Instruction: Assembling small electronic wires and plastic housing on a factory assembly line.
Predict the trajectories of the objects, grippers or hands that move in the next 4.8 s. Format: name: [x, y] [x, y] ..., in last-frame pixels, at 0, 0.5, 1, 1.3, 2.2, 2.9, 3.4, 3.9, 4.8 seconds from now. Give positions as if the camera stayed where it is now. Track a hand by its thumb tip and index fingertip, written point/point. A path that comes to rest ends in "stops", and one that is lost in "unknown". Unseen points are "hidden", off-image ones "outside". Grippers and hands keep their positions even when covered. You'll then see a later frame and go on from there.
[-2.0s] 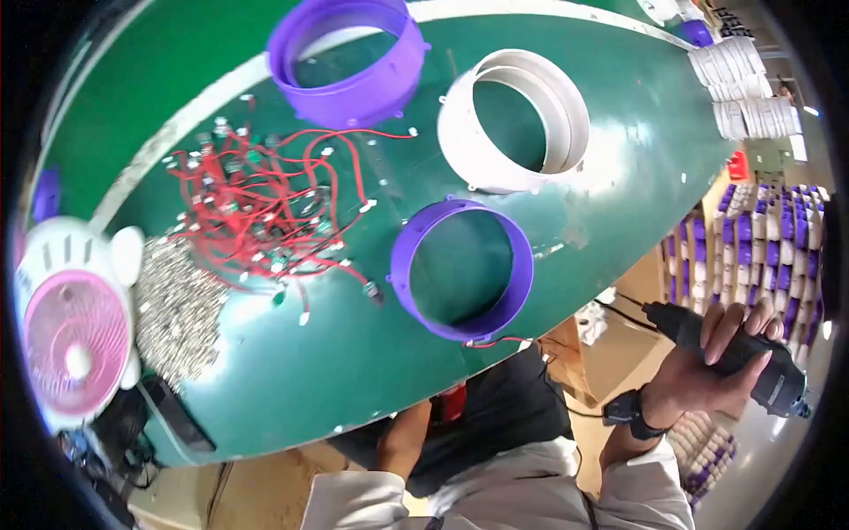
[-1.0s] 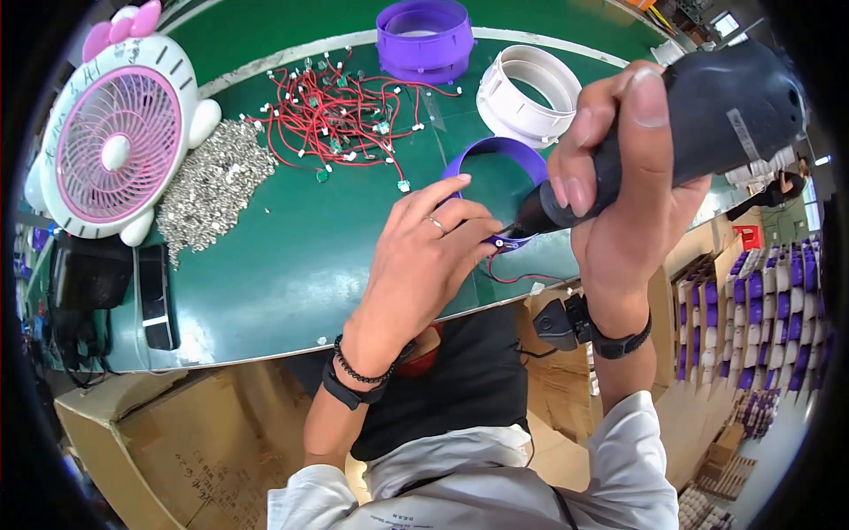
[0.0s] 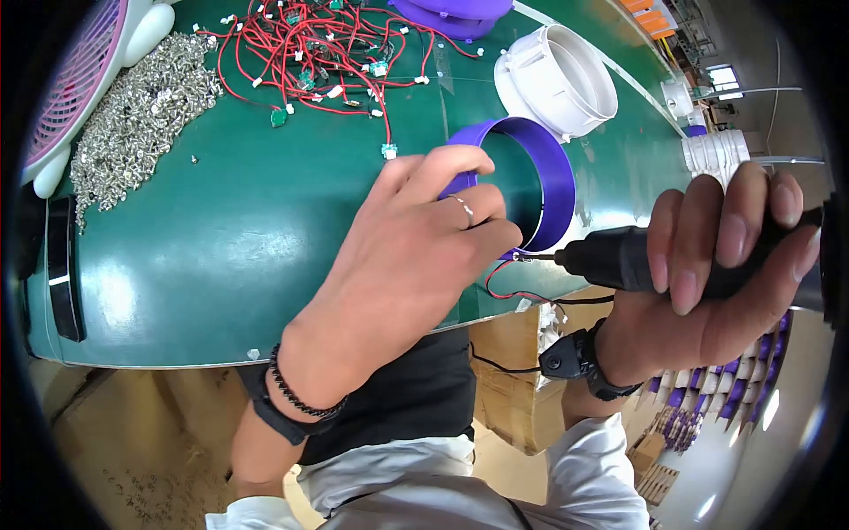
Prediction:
black electric screwdriver: [690, 258] [695, 290] [718, 307] [725, 310] [730, 296] hidden hidden hidden hidden
purple plastic ring with red wire: [512, 187] [520, 183] [524, 164] [529, 161] [521, 185] [514, 184] [504, 179] [664, 283] outside
left hand: [478, 249]/[504, 238] [472, 243]/[465, 241] [462, 246]/[449, 247] [479, 241]/[471, 245] [488, 251]/[490, 235] unknown
right hand: [814, 244]/[778, 199] [814, 246]/[778, 261] [812, 328]/[813, 231] unknown

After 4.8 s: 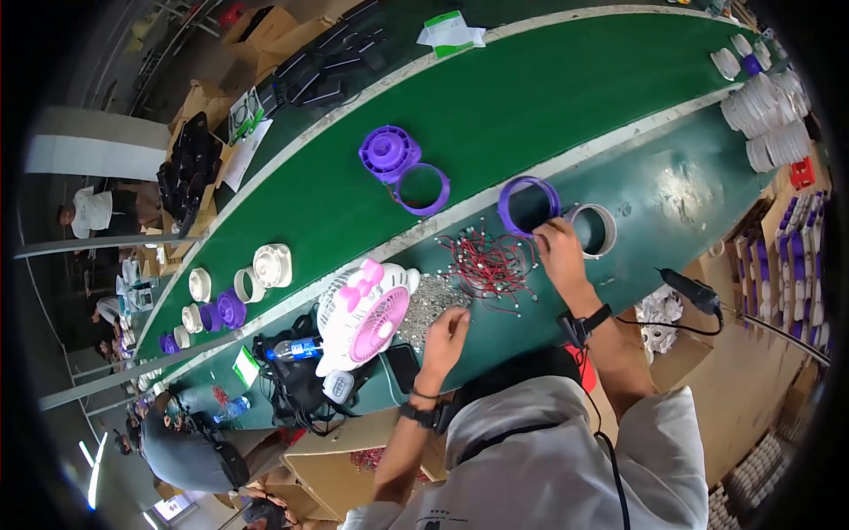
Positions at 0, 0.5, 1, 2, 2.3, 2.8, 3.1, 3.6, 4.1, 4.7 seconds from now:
purple plastic ring: [421, 189] [427, 185] [388, 237] [317, 141] [291, 149] [202, 188] outside stops
red wire with connectors: hidden [381, 190] [381, 190] [381, 190] [381, 190] [381, 190] [381, 190] [462, 173] [361, 253] hidden
left hand: [467, 317]/[465, 316] [446, 219]/[446, 208] [434, 322]/[423, 296] [343, 304]/[340, 294] [345, 305]/[342, 295] [343, 303]/[342, 296] [340, 303]/[340, 297] [336, 293]/[338, 289] [339, 291]/[342, 290] [354, 277]/[355, 279]
right hand: [539, 238]/[538, 232] [536, 278]/[537, 255] [481, 244]/[479, 235] [441, 142]/[444, 137] [435, 135]/[443, 130] [453, 152]/[462, 139] [476, 188]/[481, 180] [483, 181]/[489, 172] [465, 215]/[470, 201] [532, 291]/[534, 273]

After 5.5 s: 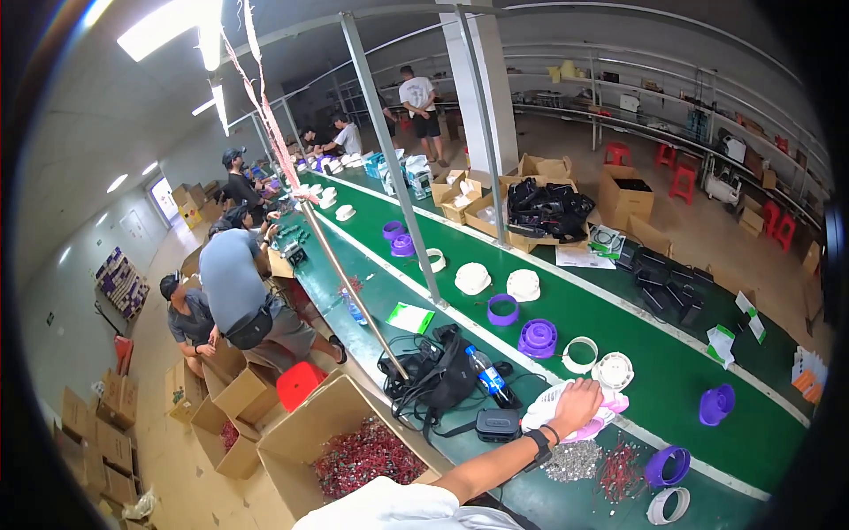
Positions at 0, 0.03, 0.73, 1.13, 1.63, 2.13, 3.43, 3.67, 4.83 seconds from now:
white plastic ring: [580, 355] [580, 355] [580, 355] [580, 355] [580, 355] [580, 355] [580, 355] [694, 359] [694, 381]
left hand: [599, 394]/[593, 393] [599, 394]/[593, 393] [591, 403]/[588, 395] [590, 404]/[588, 396] [592, 404]/[589, 397] [588, 404]/[586, 397] [580, 402]/[584, 394] stops
right hand: outside outside outside outside outside outside [618, 463]/[623, 461] [622, 401]/[627, 397] [632, 414]/[638, 406]

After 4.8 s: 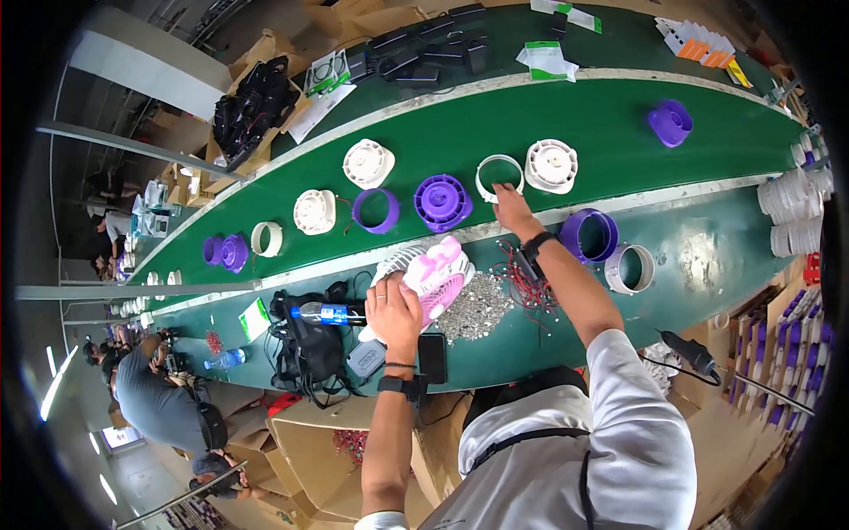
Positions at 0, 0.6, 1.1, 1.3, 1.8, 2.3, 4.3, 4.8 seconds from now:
white plastic ring: [500, 179] [551, 155] [562, 154] [567, 153] [640, 181] stops
purple plastic ring: [375, 209] [375, 209] [375, 209] [375, 209] [375, 209] [411, 174] [498, 342] [473, 406]
left hand: [400, 285]/[399, 274] [398, 286]/[396, 274] [398, 287]/[396, 275] [395, 287]/[394, 274] [400, 288]/[396, 275] [400, 290]/[395, 276] [503, 293]/[498, 272] [486, 293]/[480, 286]
right hand: [495, 202]/[494, 190] [558, 171]/[561, 170] [565, 168]/[570, 166] [568, 167]/[574, 164] [460, 207]/[451, 194] [452, 202]/[455, 199] [562, 321]/[564, 309] [546, 335]/[552, 326]

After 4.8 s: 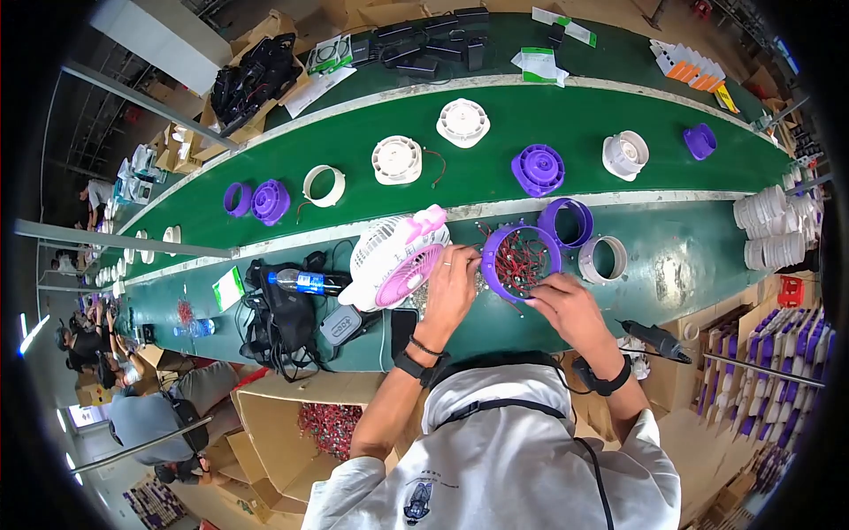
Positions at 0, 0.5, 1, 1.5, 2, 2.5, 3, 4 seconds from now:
purple plastic ring: [520, 262] [514, 301] [523, 256] [577, 141] [581, 148] [590, 150] [600, 152] [614, 134]
white plastic ring: [604, 258] [604, 258] [604, 258] [604, 258] [604, 258] [604, 258] [604, 258] [621, 231]
left hand: [476, 263]/[472, 255] [480, 311]/[480, 306] [467, 307]/[468, 319] [404, 295]/[401, 284] [375, 250]/[376, 245] stops
right hand: [532, 306]/[538, 298] [531, 335]/[530, 332] [538, 305]/[540, 304] [572, 172]/[573, 172] [578, 183]/[582, 183] [585, 182]/[587, 182] [589, 174]/[593, 173] [600, 255]/[604, 251]

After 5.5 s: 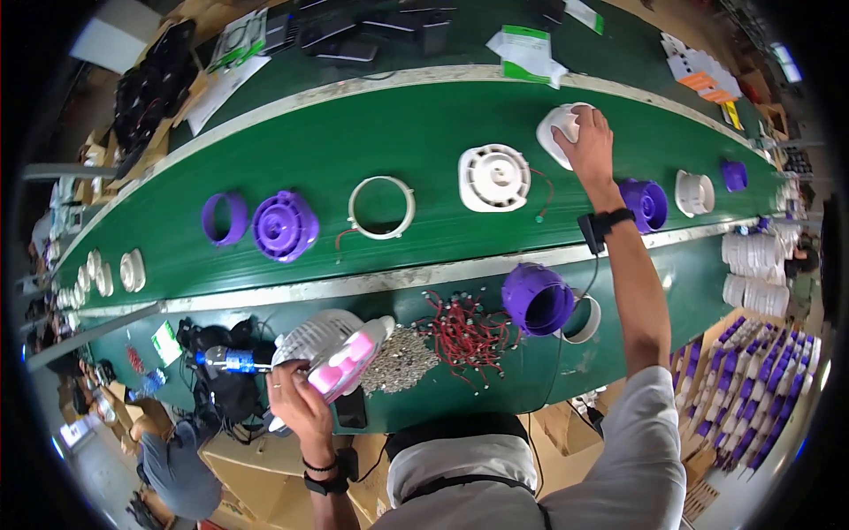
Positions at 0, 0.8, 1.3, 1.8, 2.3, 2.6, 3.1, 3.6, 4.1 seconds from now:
white plastic ring: [574, 130] [620, 139] stops
white plastic ring: [381, 208] [532, 162] [546, 175] [562, 175] [589, 180] [617, 199] stops
red wire with connectors: [549, 189] [549, 189] [549, 189] [549, 189] [602, 198] [619, 201] [621, 243] hidden hidden
red wire with connectors: [340, 238] [340, 238] [340, 238] [340, 238] [340, 238] [340, 238] [340, 238] [462, 241] [454, 409]
left hand: [297, 375]/[303, 367] [298, 366]/[305, 360] [296, 366]/[303, 360] [295, 365]/[303, 358] [291, 365]/[296, 358] [287, 368]/[293, 361] [297, 367]/[303, 359] [302, 360]/[309, 354] [307, 352]/[313, 348]
right hand: [557, 132]/[571, 111] [523, 191]/[517, 171] [528, 201]/[530, 179] [541, 197]/[542, 181] [552, 192]/[559, 172] [593, 195]/[599, 185] [598, 222]/[596, 213] [478, 211]/[470, 196] [491, 312]/[491, 302]

